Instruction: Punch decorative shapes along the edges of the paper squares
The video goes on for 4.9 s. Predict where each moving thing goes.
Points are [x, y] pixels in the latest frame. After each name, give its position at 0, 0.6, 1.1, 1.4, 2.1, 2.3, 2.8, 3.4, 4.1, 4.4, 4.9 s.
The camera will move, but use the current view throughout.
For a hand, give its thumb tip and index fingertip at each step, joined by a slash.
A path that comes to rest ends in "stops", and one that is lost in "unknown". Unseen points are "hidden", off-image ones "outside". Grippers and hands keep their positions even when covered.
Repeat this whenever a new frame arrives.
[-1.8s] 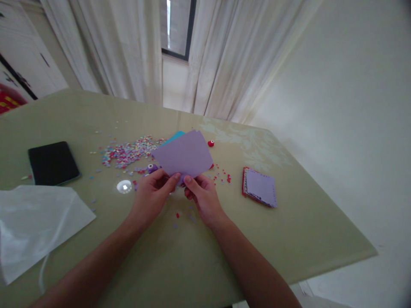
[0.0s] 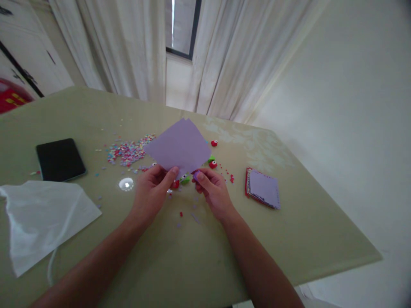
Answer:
purple paper squares: [180, 146] [179, 148] [177, 148] [177, 146] [188, 157] [191, 158] [188, 155] [190, 158] [190, 157] [185, 152] [183, 152]
purple craft punch: [195, 176] [208, 184] [208, 184] hidden hidden hidden hidden hidden hidden hidden hidden
red craft punch: [213, 165] [213, 165] [225, 170] [202, 177] [198, 179] [195, 178] [196, 178] stops
left hand: [181, 168]/[177, 173] [181, 168]/[175, 170] [180, 168]/[174, 173] [179, 168]/[173, 174] [180, 176]/[176, 185] [181, 175]/[176, 186] [183, 176]/[177, 187] [184, 177]/[180, 186] [185, 178]/[181, 188] [184, 175]/[180, 184] [183, 174]/[179, 184]
right hand: [196, 172]/[192, 175] [208, 171]/[210, 167] [213, 169]/[215, 163] [191, 181]/[196, 174] [186, 184]/[188, 181] [190, 178]/[192, 183] [197, 172]/[195, 181] [193, 175]/[194, 186] [193, 176]/[196, 187] [197, 174]/[195, 184] [197, 174]/[195, 184]

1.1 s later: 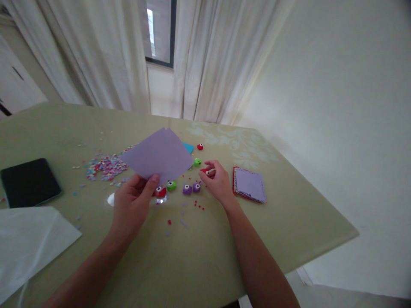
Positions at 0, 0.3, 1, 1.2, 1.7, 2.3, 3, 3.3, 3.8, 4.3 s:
purple paper squares: [159, 156] [158, 154] [172, 163] [174, 164] [171, 161] [173, 164] [173, 164] [168, 159] [166, 159] [164, 158]
red craft punch: [209, 172] [182, 182] [177, 184] [174, 184] [175, 183] [175, 185] [179, 183] [177, 183] [176, 185] [181, 181]
left hand: [162, 176]/[158, 181] [161, 176]/[157, 183] [164, 183]/[161, 193] [165, 182]/[161, 194] [168, 183]/[162, 194] [168, 184]/[165, 193] [170, 184]/[167, 195] [168, 182]/[165, 191] stops
right hand: [200, 172]/[202, 166] [175, 187]/[181, 180] [170, 190]/[173, 188] [174, 184]/[178, 189] [180, 177]/[180, 186] [176, 180]/[180, 192] [176, 181]/[182, 192] [179, 179]/[181, 189] [179, 179]/[181, 190] [184, 175]/[185, 184]

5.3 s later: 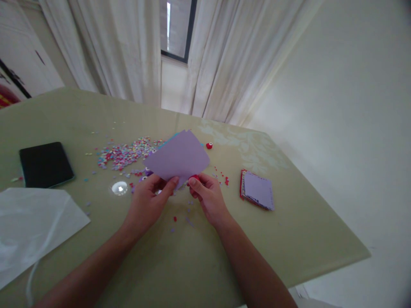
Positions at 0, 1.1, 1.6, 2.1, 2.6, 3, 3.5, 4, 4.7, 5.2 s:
right hand: [188, 177]/[191, 187] [186, 182]/[186, 190] [185, 182]/[185, 188] [186, 181]/[186, 189] [185, 182]/[185, 190] [188, 180]/[186, 188] [187, 180]/[185, 190] [186, 179]/[184, 190] [185, 181]/[185, 192] [179, 188]/[189, 181]

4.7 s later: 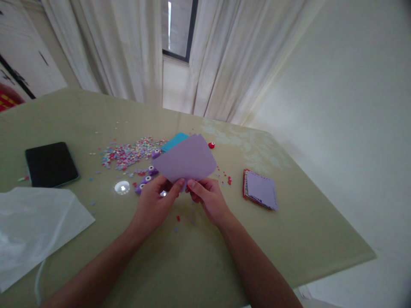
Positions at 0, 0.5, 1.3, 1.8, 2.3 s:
purple paper squares: [186, 160] [178, 156] [175, 157] [185, 159] [192, 166]
left hand: [183, 181]/[179, 190] [185, 178]/[180, 182] [186, 181]/[180, 182] [183, 183]/[186, 176] [182, 174]/[172, 160]
right hand: [188, 181]/[189, 192] [182, 188]/[192, 181] [193, 175]/[191, 182] [200, 167]/[185, 187] [193, 181]/[187, 195]

